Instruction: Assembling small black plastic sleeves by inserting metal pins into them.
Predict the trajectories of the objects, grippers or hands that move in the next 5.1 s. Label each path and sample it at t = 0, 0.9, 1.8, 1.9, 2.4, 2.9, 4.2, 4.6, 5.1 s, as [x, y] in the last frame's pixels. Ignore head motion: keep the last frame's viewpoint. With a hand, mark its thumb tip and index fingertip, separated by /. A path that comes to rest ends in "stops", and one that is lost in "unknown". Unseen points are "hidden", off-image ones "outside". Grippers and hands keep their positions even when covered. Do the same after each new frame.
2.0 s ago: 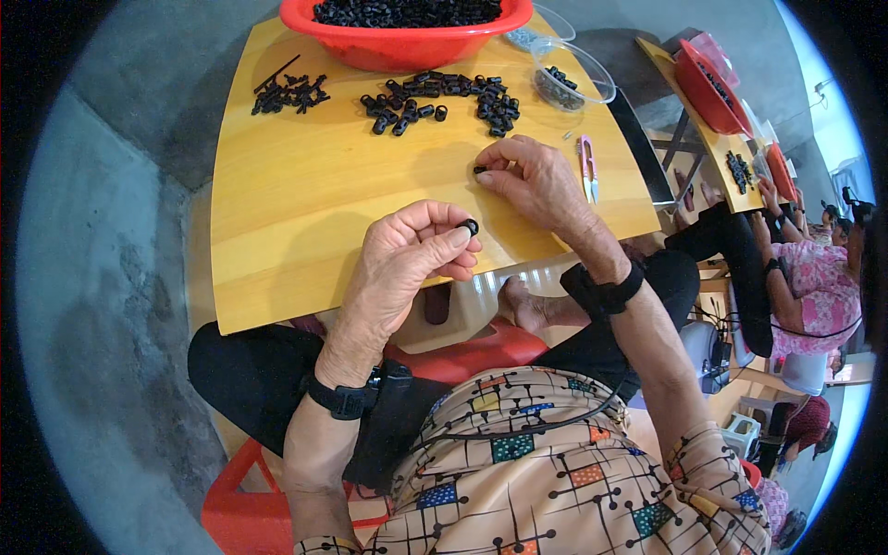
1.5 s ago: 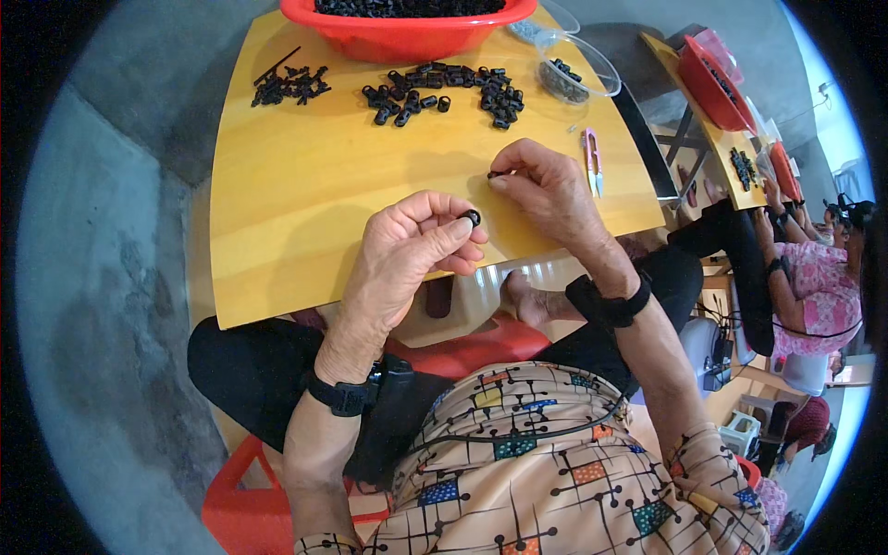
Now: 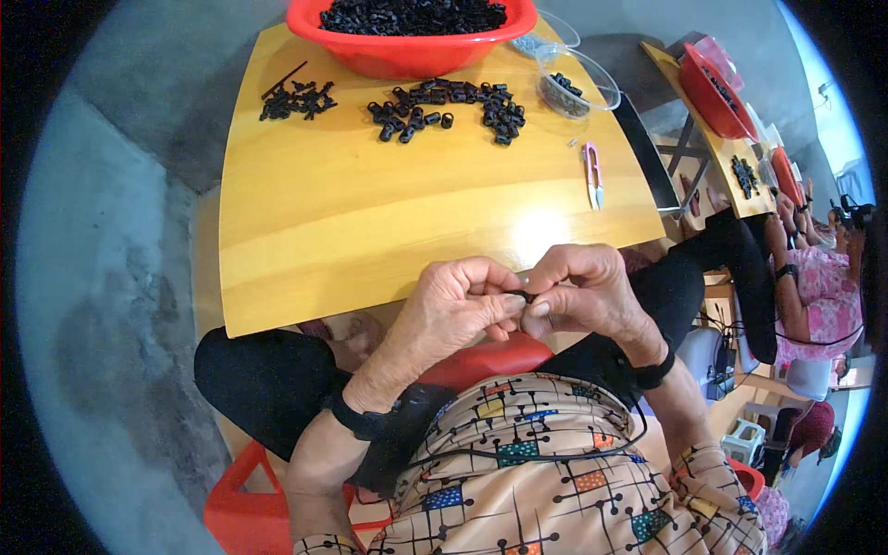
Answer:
black plastic sleeve: [516, 294] hidden hidden hidden [545, 335] [543, 343] hidden hidden hidden
small black plastic plunger: [529, 297] hidden hidden hidden [553, 336] [550, 344] hidden hidden hidden
left hand: [517, 300]/[519, 292] [555, 394]/[552, 392] [542, 398]/[535, 398] [541, 394]/[534, 395] [537, 329]/[538, 330] [538, 333]/[539, 338] [513, 294]/[519, 284] [487, 319]/[497, 303] [361, 55]/[359, 35]
right hand: [531, 310]/[538, 297] [562, 409]/[569, 395] [540, 408]/[551, 385] [539, 407]/[550, 383] [564, 338]/[549, 320] [552, 346]/[544, 322] [591, 108]/[581, 97] [532, 179]/[528, 163] [518, 201]/[517, 176]

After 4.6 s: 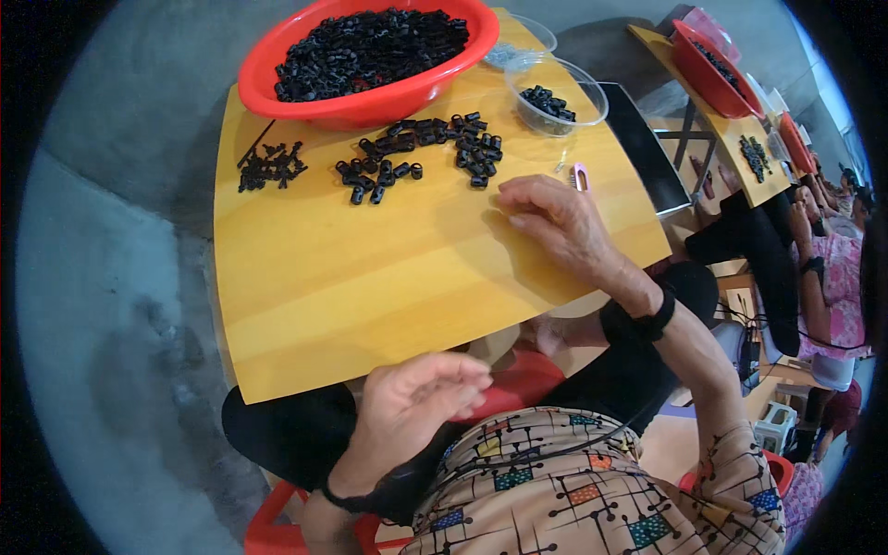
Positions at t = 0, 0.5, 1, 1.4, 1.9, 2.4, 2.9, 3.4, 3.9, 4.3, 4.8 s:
left hand: [469, 387]/[479, 369] [252, 213]/[257, 166] [331, 48]/[337, 38] [346, 78]/[352, 75] [386, 120]/[387, 91] [341, 63]/[341, 59] [359, 128]/[366, 100] [394, 123]/[388, 107] [390, 122]/[393, 119] [385, 114]/[391, 91] [340, 53]/[344, 26]
right hand: [517, 221]/[511, 202] [504, 247]/[498, 222] stops

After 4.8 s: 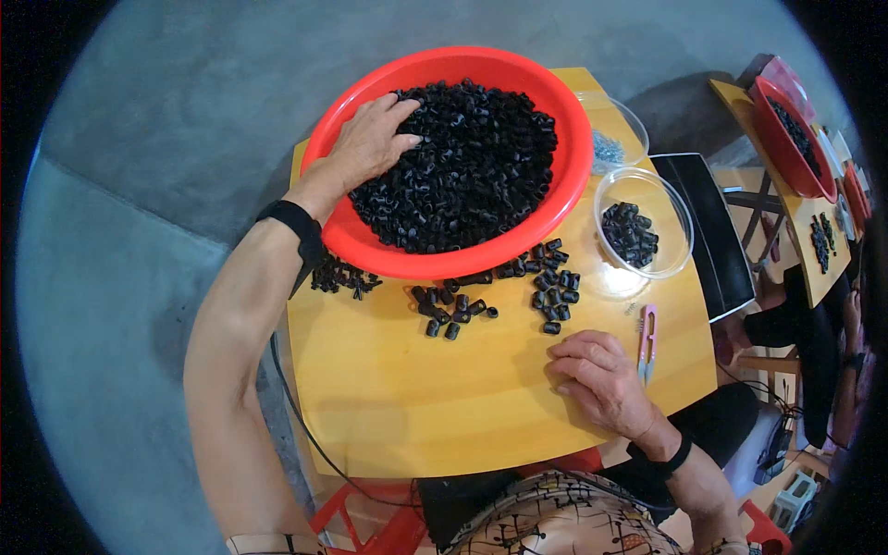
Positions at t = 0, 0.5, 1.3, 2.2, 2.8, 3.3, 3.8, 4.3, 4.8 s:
handful of black plastic parts: hidden [418, 146] [374, 214] [500, 282] [486, 300] hidden hidden hidden hidden
left hand: [411, 136]/[412, 101] [428, 156]/[415, 146] [392, 156]/[410, 177] [513, 307]/[512, 291] [507, 334]/[513, 292] [510, 403]/[525, 355] [500, 405]/[514, 359] [526, 394]/[536, 343] [338, 170]/[343, 168]

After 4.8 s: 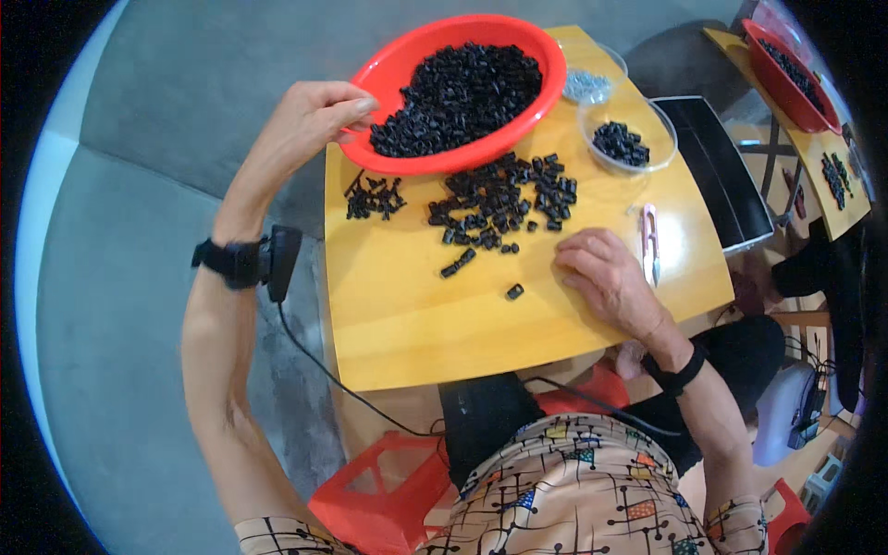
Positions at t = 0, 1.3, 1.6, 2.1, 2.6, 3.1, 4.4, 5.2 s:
handful of black plastic parts: hidden hidden [408, 109] [347, 109] [469, 205] [500, 211] hidden hidden
left hand: [362, 98]/[368, 102] [421, 150]/[432, 146] [427, 117]/[420, 114] [367, 84]/[376, 93] [485, 217]/[477, 200] [516, 220]/[507, 193] [454, 298]/[436, 252] [535, 283]/[522, 228]

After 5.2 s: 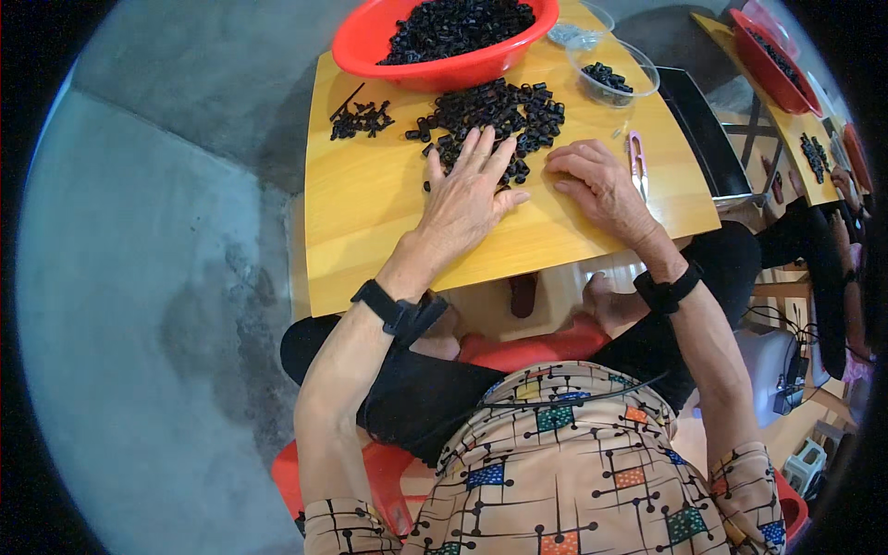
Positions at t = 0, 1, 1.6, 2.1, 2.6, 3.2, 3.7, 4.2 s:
black plastic sleeve: hidden [434, 185] [412, 192] [471, 223] [478, 224] [465, 216] [464, 218] [477, 232]
small metal spring: hidden hidden hidden hidden hidden hidden [541, 204] [489, 240]
left hand: [522, 195]/[509, 142] [428, 193]/[428, 174] [408, 199]/[412, 192] [469, 231]/[469, 222] [475, 231]/[475, 219] [457, 219]/[470, 208] [451, 215]/[470, 200] [467, 226]/[478, 219]
right hand: [562, 183]/[560, 171] [570, 207]/[565, 192] [624, 217]/[622, 201] [655, 110]/[655, 99] [624, 118]/[628, 116] [616, 117]/[621, 114] [549, 204]/[547, 202] [499, 244]/[500, 232]

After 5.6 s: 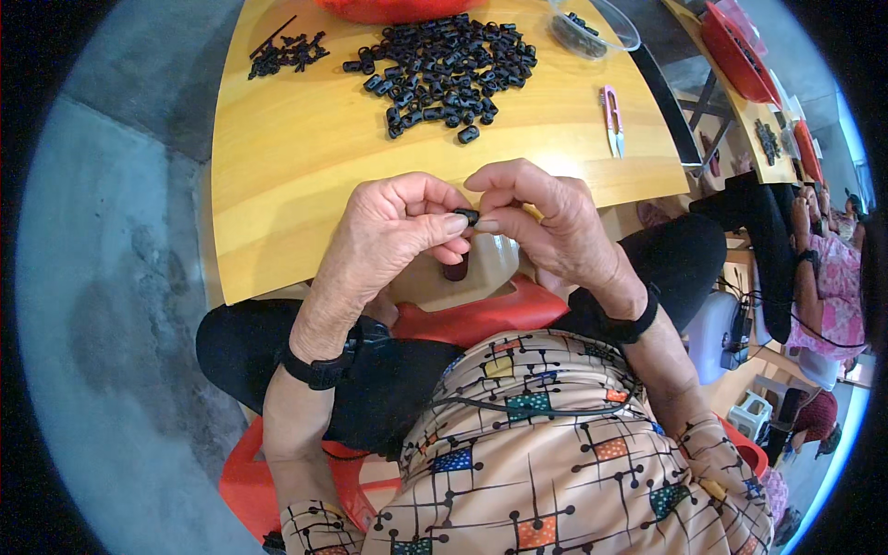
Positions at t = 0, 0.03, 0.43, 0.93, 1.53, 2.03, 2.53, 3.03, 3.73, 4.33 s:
black plastic sleeve: [466, 216] [466, 216] [463, 213] [472, 221] [456, 207] [459, 209] [465, 196] [462, 194] [478, 212] [508, 258]
small black plastic plunger: hidden hidden hidden [484, 118] [483, 122] [479, 119] [492, 188] [477, 189] [512, 203] [517, 261]
left hand: [459, 218]/[465, 210] [457, 218]/[465, 209] [464, 220]/[470, 210] [467, 224]/[471, 217] [450, 209]/[456, 204] [453, 211]/[458, 205] [457, 198]/[464, 185] [454, 200]/[464, 183] [472, 217]/[477, 204] [504, 263]/[502, 250]
right hand: [485, 220]/[482, 188] [484, 220]/[481, 188] [473, 214]/[474, 187] [504, 177]/[500, 164] [498, 130]/[498, 116] [491, 125]/[489, 114] [505, 197]/[506, 185] [483, 194]/[477, 178] [522, 207]/[524, 193] [525, 263]/[529, 254]

